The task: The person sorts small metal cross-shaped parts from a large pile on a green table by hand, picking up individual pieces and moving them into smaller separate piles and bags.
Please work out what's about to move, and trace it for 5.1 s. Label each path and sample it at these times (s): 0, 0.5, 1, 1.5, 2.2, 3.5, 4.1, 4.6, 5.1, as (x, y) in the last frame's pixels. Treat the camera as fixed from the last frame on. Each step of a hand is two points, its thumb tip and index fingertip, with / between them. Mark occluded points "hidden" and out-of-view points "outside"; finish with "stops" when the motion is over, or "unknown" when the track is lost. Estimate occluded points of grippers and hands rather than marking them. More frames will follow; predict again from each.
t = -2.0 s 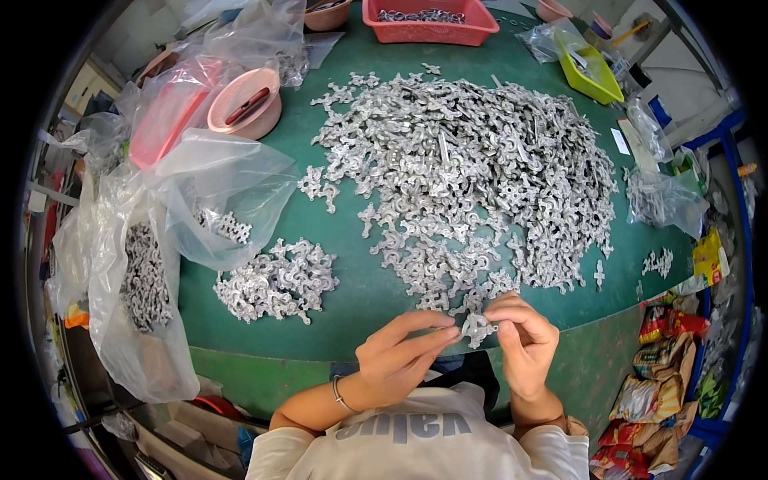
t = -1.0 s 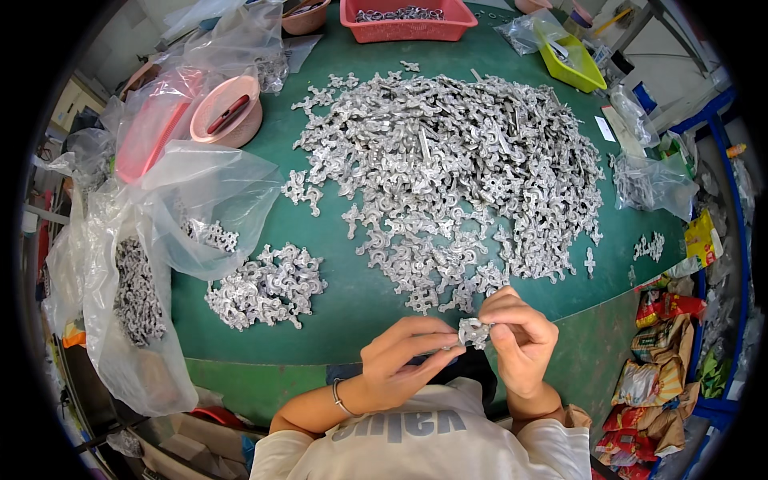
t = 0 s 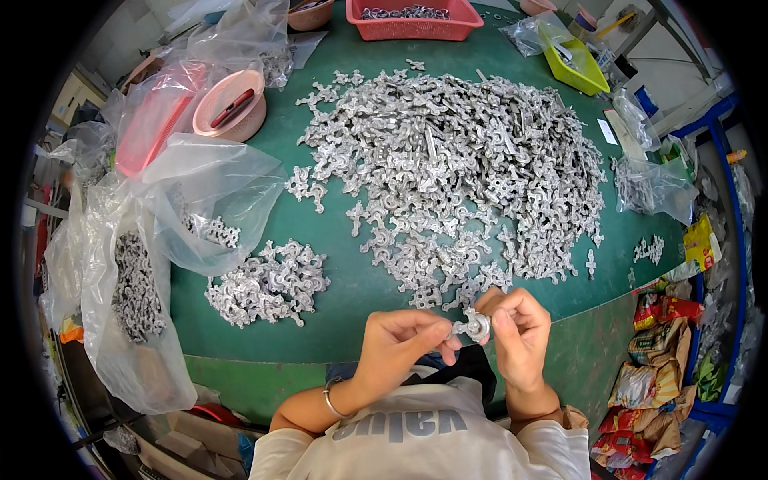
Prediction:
gray metal cross-shaped part: (473, 325) (473, 326) (470, 325) (410, 331) hidden hidden (396, 324) (394, 330) hidden
gray metal cross-shaped part: hidden hidden hidden hidden hidden hidden (445, 303) (457, 319) (341, 274)
left hand: (440, 327)/(452, 333) (441, 331)/(455, 334) (436, 325)/(453, 314) (411, 304)/(435, 299) (414, 305)/(430, 298) (369, 281)/(382, 264) (433, 321)/(433, 292) (436, 328)/(436, 310) (328, 292)/(326, 280)
right hand: (498, 313)/(491, 320) (499, 304)/(492, 318) (490, 304)/(486, 317) (449, 267)/(452, 250) (498, 254)/(498, 239) (478, 274)/(482, 266) (470, 303)/(474, 291) (469, 330)/(481, 315) (502, 294)/(509, 278)

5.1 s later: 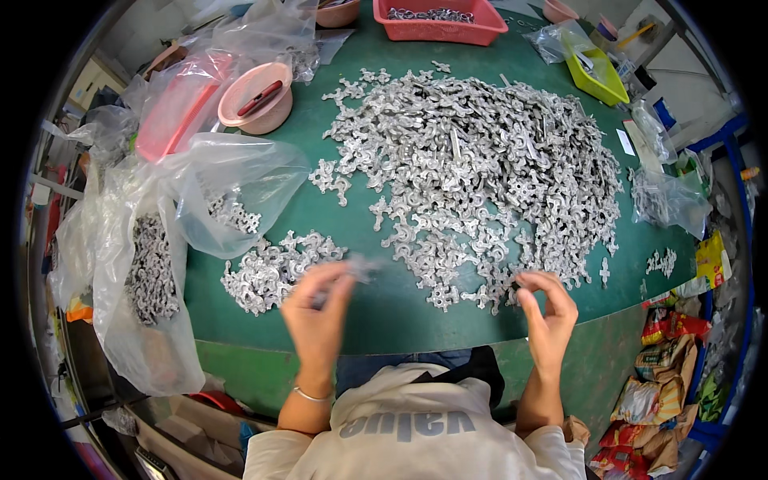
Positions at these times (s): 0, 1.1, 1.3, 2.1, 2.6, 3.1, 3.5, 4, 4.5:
gray metal cross-shaped part: hidden (410, 315) (409, 320) (410, 320) (411, 321) (406, 323) (401, 322) (378, 310) hidden
gray metal cross-shaped part: hidden hidden hidden (484, 280) (460, 309) (463, 311) (462, 323) (437, 314) hidden
left hand: (347, 284)/(346, 272) (447, 316)/(450, 281) (449, 322)/(451, 290) (325, 282)/(312, 256) (446, 325)/(454, 285) (449, 327)/(448, 290) (439, 314)/(444, 313) (405, 296)/(409, 297) (292, 264)/(288, 258)
right hand: (517, 295)/(524, 279) (486, 314)/(485, 305) (485, 320)/(487, 307) (478, 283)/(486, 268) (463, 314)/(469, 288) (466, 337)/(478, 313) (480, 329)/(480, 329) (488, 304)/(483, 302) (487, 255)/(489, 241)

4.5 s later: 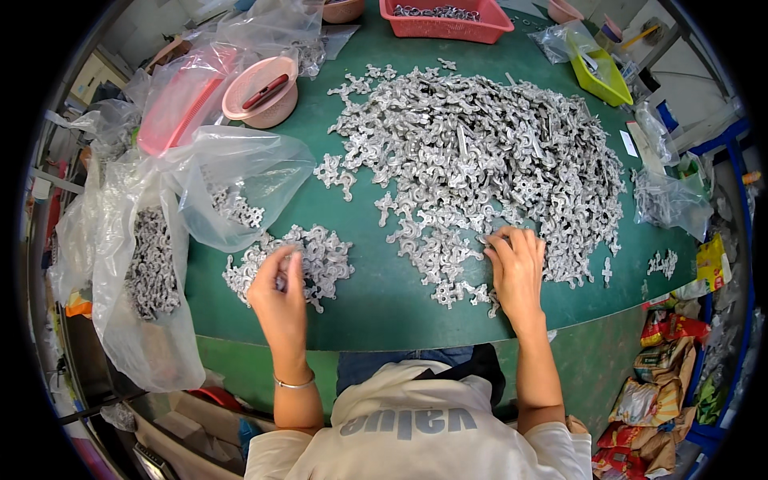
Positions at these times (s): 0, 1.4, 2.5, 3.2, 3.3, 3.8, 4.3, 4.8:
gray metal cross-shaped part: hidden (410, 328) (427, 348) hidden hidden hidden hidden hidden
gray metal cross-shaped part: hidden (469, 319) (445, 326) hidden hidden hidden hidden hidden
gray metal cross-shaped part: hidden hidden hidden hidden hidden (458, 285) (462, 300) (450, 295)
left hand: (296, 259)/(292, 252) (450, 329)/(454, 317) (444, 309)/(460, 308) (425, 308)/(437, 301) (425, 308)/(437, 300) (438, 296)/(441, 263) (444, 316)/(445, 294) (422, 309)/(422, 290)
right hand: (492, 253)/(495, 238) (485, 299)/(478, 303) (477, 307)/(468, 294) (456, 254)/(463, 239) (457, 253)/(464, 238) (471, 282)/(469, 283) (483, 295)/(474, 292) (488, 287)/(481, 280)

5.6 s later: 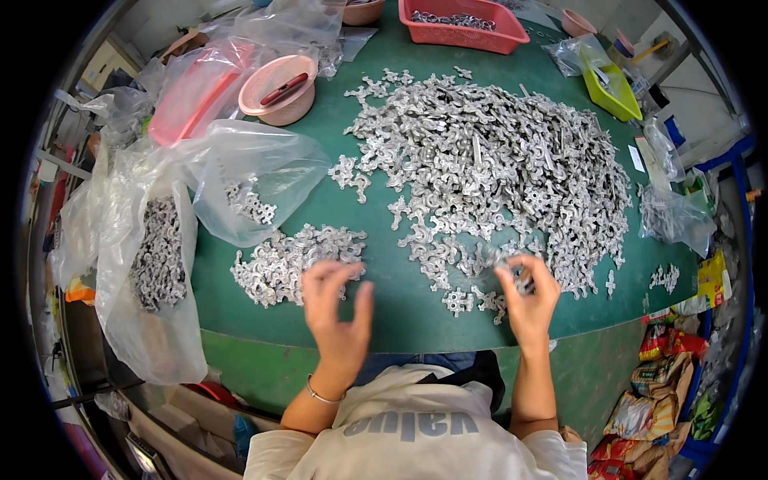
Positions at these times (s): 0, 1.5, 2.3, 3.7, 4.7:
left hand: (368, 287)/(361, 265) (298, 253)/(292, 248) (447, 323)/(452, 301) (352, 284)/(346, 269) (450, 331)/(462, 300)
right hand: (500, 271)/(510, 267) (479, 278)/(489, 260) (485, 306)/(479, 304) (468, 269)/(471, 259) (477, 331)/(490, 320)

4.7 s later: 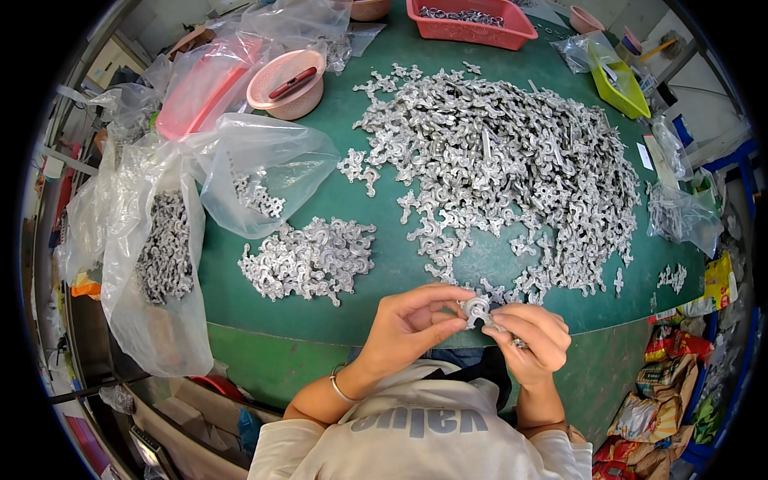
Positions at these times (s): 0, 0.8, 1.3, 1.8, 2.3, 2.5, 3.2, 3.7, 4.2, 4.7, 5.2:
gray metal cross-shaped part: (478, 311) (335, 252) hidden hidden hidden hidden hidden hidden hidden hidden hidden
gray metal cross-shaped part: hidden hidden (456, 286) (470, 306) (472, 312) (476, 314) (475, 317) (477, 321) (478, 322) (515, 301) hidden
left hand: (458, 325)/(471, 294) (322, 264)/(324, 242) (362, 278)/(360, 253) (447, 322)/(454, 304) (442, 311)/(450, 322) (444, 315)/(453, 325) (436, 312)/(459, 318) (447, 339)/(455, 318) (449, 343)/(455, 317) (431, 280)/(432, 258) (432, 273)/(436, 268)
right hand: (486, 325)/(498, 314) (477, 290)/(483, 271) (467, 291)/(473, 285) (492, 296)/(488, 310) (491, 301)/(487, 312) (494, 303)/(491, 312) (498, 307)/(493, 316) (493, 314)/(493, 304) (495, 310)/(487, 307) (531, 273)/(520, 273) (497, 284)/(494, 266)

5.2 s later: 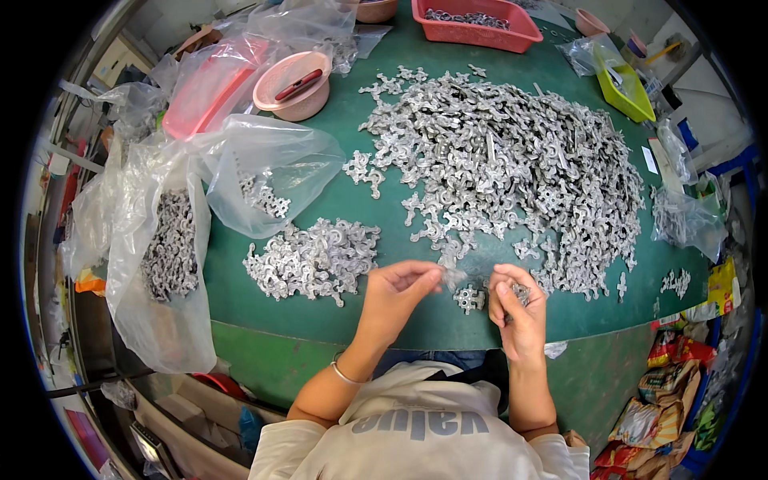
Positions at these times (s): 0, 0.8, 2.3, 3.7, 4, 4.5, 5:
gray metal cross-shaped part: (451, 275) (480, 317) hidden hidden hidden hidden hidden
left hand: (435, 275)/(439, 270) (452, 320)/(460, 302) (321, 254)/(322, 253) (331, 239)/(312, 210) (376, 263)/(373, 237) (445, 308)/(443, 267) (439, 314)/(445, 293)
right hand: (500, 287)/(497, 269) (492, 318)/(485, 304) (500, 297)/(503, 282) (488, 282)/(490, 271) (444, 259)/(444, 241) (482, 278)/(472, 277) (479, 303)/(474, 293)

